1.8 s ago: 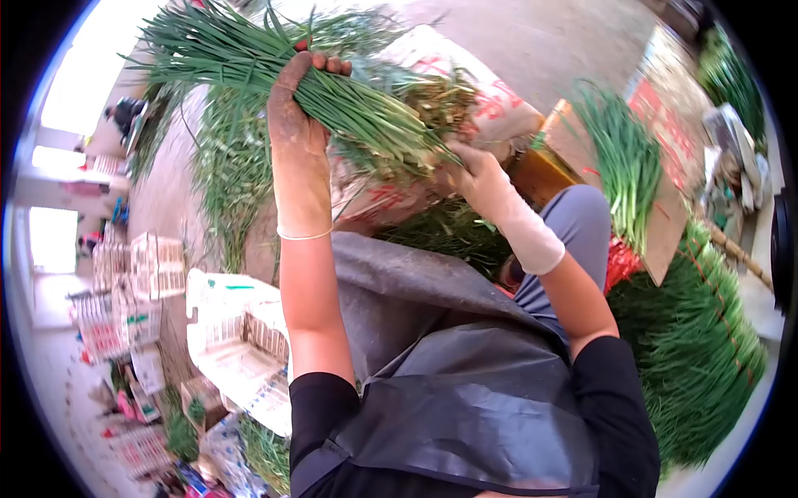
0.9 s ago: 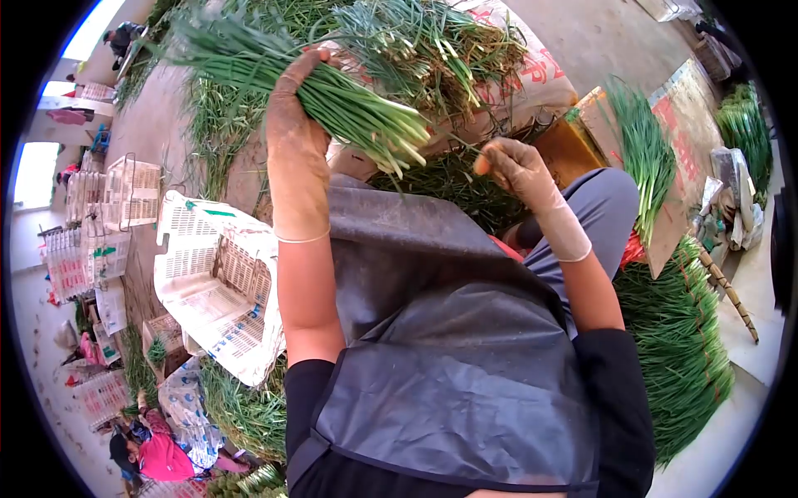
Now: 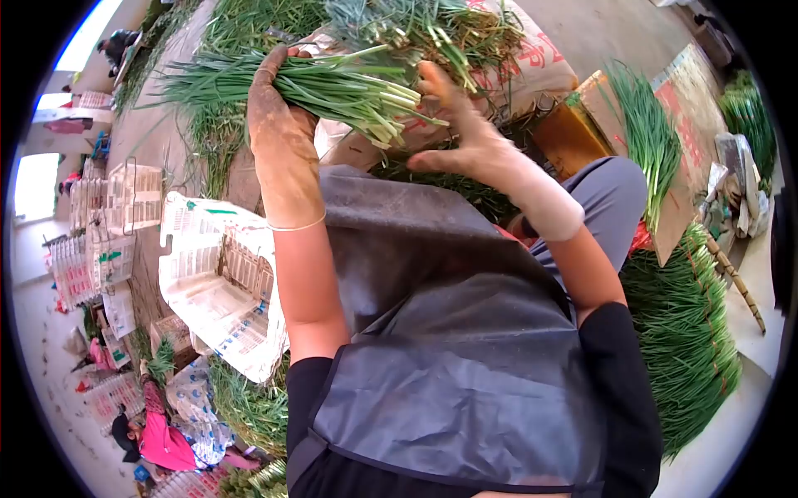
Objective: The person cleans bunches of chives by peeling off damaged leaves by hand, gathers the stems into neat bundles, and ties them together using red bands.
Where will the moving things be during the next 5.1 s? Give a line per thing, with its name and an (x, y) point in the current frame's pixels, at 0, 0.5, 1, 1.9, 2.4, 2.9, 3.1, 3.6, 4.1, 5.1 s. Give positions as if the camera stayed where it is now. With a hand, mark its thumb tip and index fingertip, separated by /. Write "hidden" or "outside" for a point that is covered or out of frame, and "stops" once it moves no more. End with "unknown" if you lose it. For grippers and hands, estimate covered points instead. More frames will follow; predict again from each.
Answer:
bunch of trimmed green chives: (299, 82) (267, 80) (269, 82) (325, 105) (361, 87) (309, 104) (350, 74) (467, 81) (399, 163) (420, 149)
left hand: (279, 51)/(283, 52) (244, 52)/(246, 54) (249, 54)/(252, 56) (309, 69)/(333, 60) (366, 62)/(394, 50) (289, 87)/(300, 68) (355, 71)/(366, 43) (462, 204)/(464, 175) (404, 269)/(403, 251) (433, 234)/(418, 215)
right hand: (414, 139)/(414, 92) (479, 130)/(483, 111) (460, 145)/(459, 134) (440, 96)/(440, 88) (450, 133)/(447, 97) (528, 150)/(538, 142) (440, 134)/(423, 97) (441, 167)/(432, 135) (545, 74)/(544, 70) (449, 213)/(432, 197)

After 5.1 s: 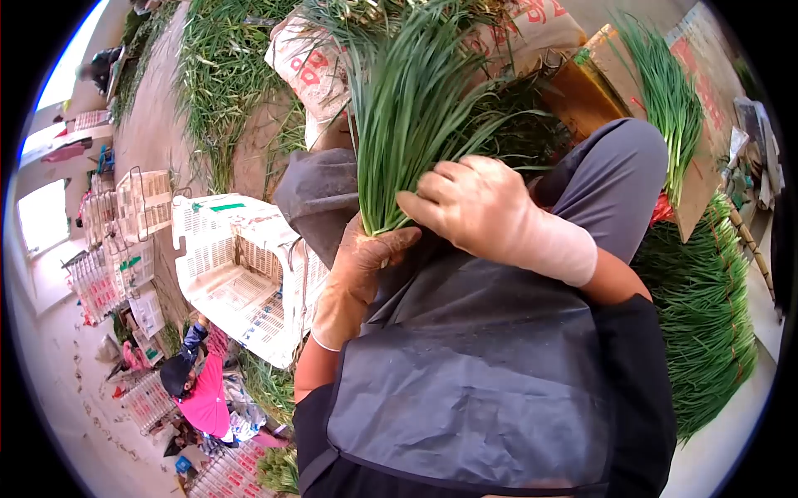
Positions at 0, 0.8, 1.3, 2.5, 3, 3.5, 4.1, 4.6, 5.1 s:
bunch of trimmed green chives: (399, 137) (396, 139) (383, 129) (383, 85) outside outside outside (355, 20) (274, 26)
left hand: (420, 232)/(405, 210) (412, 205)/(412, 190) (385, 213)/(398, 202) (406, 145)/(417, 79) (428, 21)/(390, 1) outside outside outside outside
right hand: (432, 212)/(410, 198) (464, 258)/(459, 248) (436, 208)/(424, 159) (421, 194)/(410, 170) (520, 44)/outside unknown

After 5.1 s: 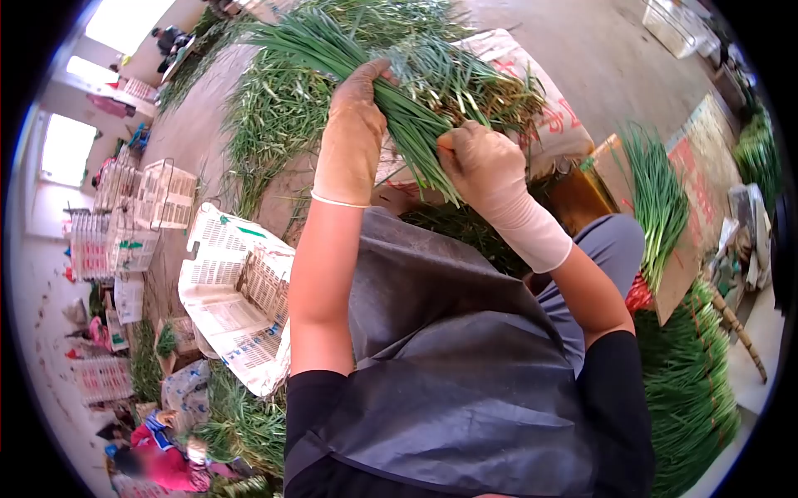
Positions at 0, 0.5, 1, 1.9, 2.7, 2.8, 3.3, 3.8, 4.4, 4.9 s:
bunch of trimmed green chives: (374, 93) (308, 103) (337, 107) (370, 103) (319, 96) (312, 96) (345, 108) (355, 122) (366, 109) (336, 117)
left hand: (384, 58)/(379, 66) (285, 66)/(280, 77) (314, 63)/(315, 68) (353, 60)/(349, 63) (281, 67)/(281, 71) (271, 65)/(274, 69) (314, 74)/(324, 75) (325, 83)/(331, 86) (364, 67)/(363, 69) (315, 74)/(312, 79)
right hand: (449, 146)/(449, 138) (480, 181)/(478, 161) (423, 136)/(425, 149) (472, 149)/(484, 146) (554, 238)/(559, 232) (529, 179)/(531, 151) (449, 159)/(466, 136) (444, 169)/(455, 142) (464, 171)/(470, 160) (497, 178)/(499, 161)

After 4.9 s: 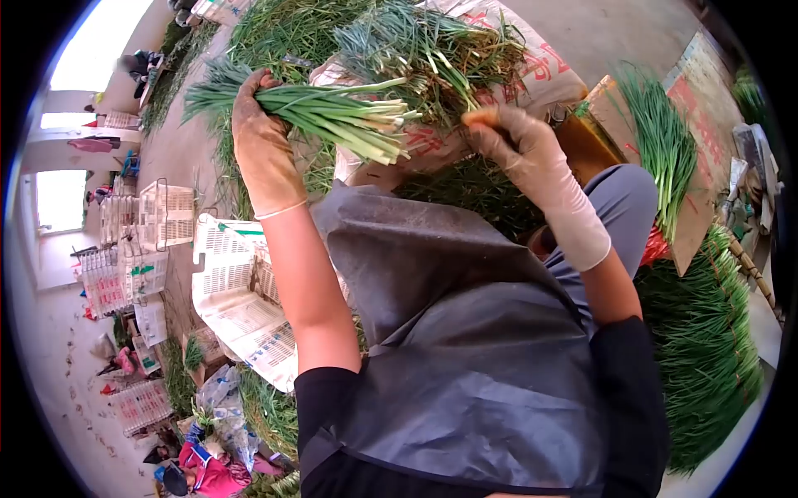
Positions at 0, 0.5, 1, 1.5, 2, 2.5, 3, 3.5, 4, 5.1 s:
bunch of trimmed green chives: (299, 106) (311, 91) (298, 78) (352, 23) (367, 19) (736, 128) (703, 122) (648, 163) (648, 163) hidden
left hand: (265, 69)/(263, 75) (301, 53)/(299, 59) (280, 37)/(279, 35) outside outside (451, 12)/(425, 8) (677, 167)/(643, 144) (674, 187)/(653, 142) (591, 108)/(583, 100) (493, 170)/(489, 171)
right hand: (474, 139)/(474, 120) (410, 159)/(436, 156) (476, 157)/(501, 63) (459, 143)/(457, 65) (501, 151)/(479, 107) (757, 170)/(761, 154) (712, 168)/(717, 174) (670, 203)/(679, 204) (656, 239)/(651, 242) (463, 191)/(459, 201)

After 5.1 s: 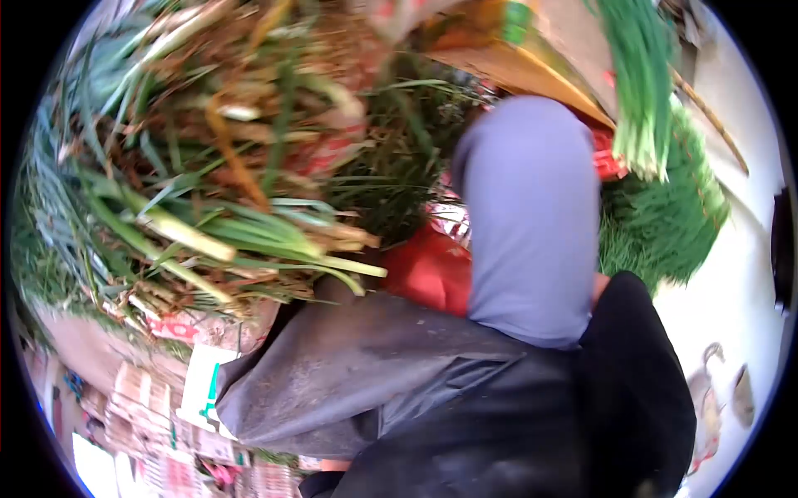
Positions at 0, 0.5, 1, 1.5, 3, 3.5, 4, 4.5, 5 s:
pile of untrimmed chives: (199, 149) (199, 149) (199, 149) (199, 149) (110, 307) (120, 387) (291, 463) stops
left hand: (367, 146)/(360, 145) (481, 157)/(470, 153) (497, 165)/(485, 161) (280, 436)/(269, 419) (128, 318)/(116, 288) (149, 285)/(105, 318) (117, 366)/(60, 379) (271, 178)/(221, 108) (280, 178)/(193, 93)
right hand: (364, 239)/(360, 234) (518, 283)/(515, 281) (494, 277)/(495, 276) (559, 232)/(558, 222) (138, 35)/outside (169, 207)/(176, 109) (163, 67)/outside unknown

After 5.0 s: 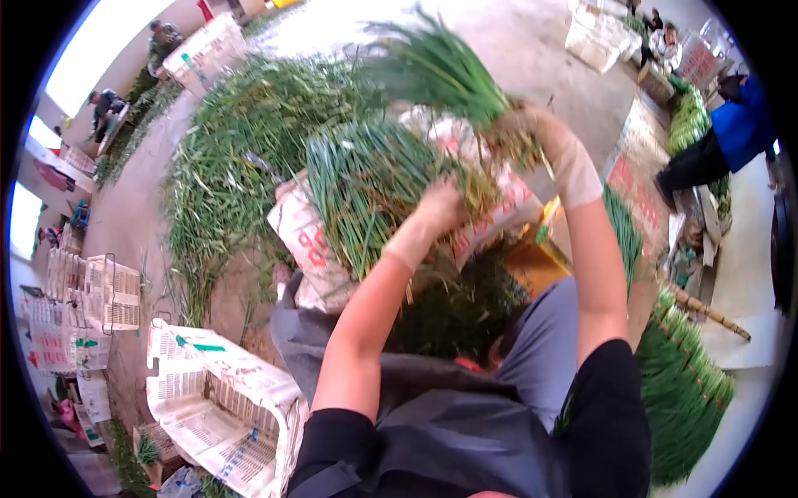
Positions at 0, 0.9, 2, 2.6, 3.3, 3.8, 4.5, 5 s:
bunch of chives with brown sheaths: (464, 87) (380, 270) (367, 413) (373, 413) (373, 422) (371, 418) stops
left hand: (466, 207)/(466, 184) (396, 355)/(369, 242) (355, 454)/(359, 444) (364, 444)/(367, 434) (372, 447)/(374, 428) (370, 449)/(369, 426) (374, 445)/(367, 417) (369, 446)/(362, 416)
right hand: (499, 124)/(487, 116) (441, 287)/(438, 241) (481, 291)/(471, 291) (415, 373)/(402, 350) (403, 369)/(398, 344) (396, 364)/(404, 351) (420, 361)/(427, 366) (400, 388)/(403, 379)

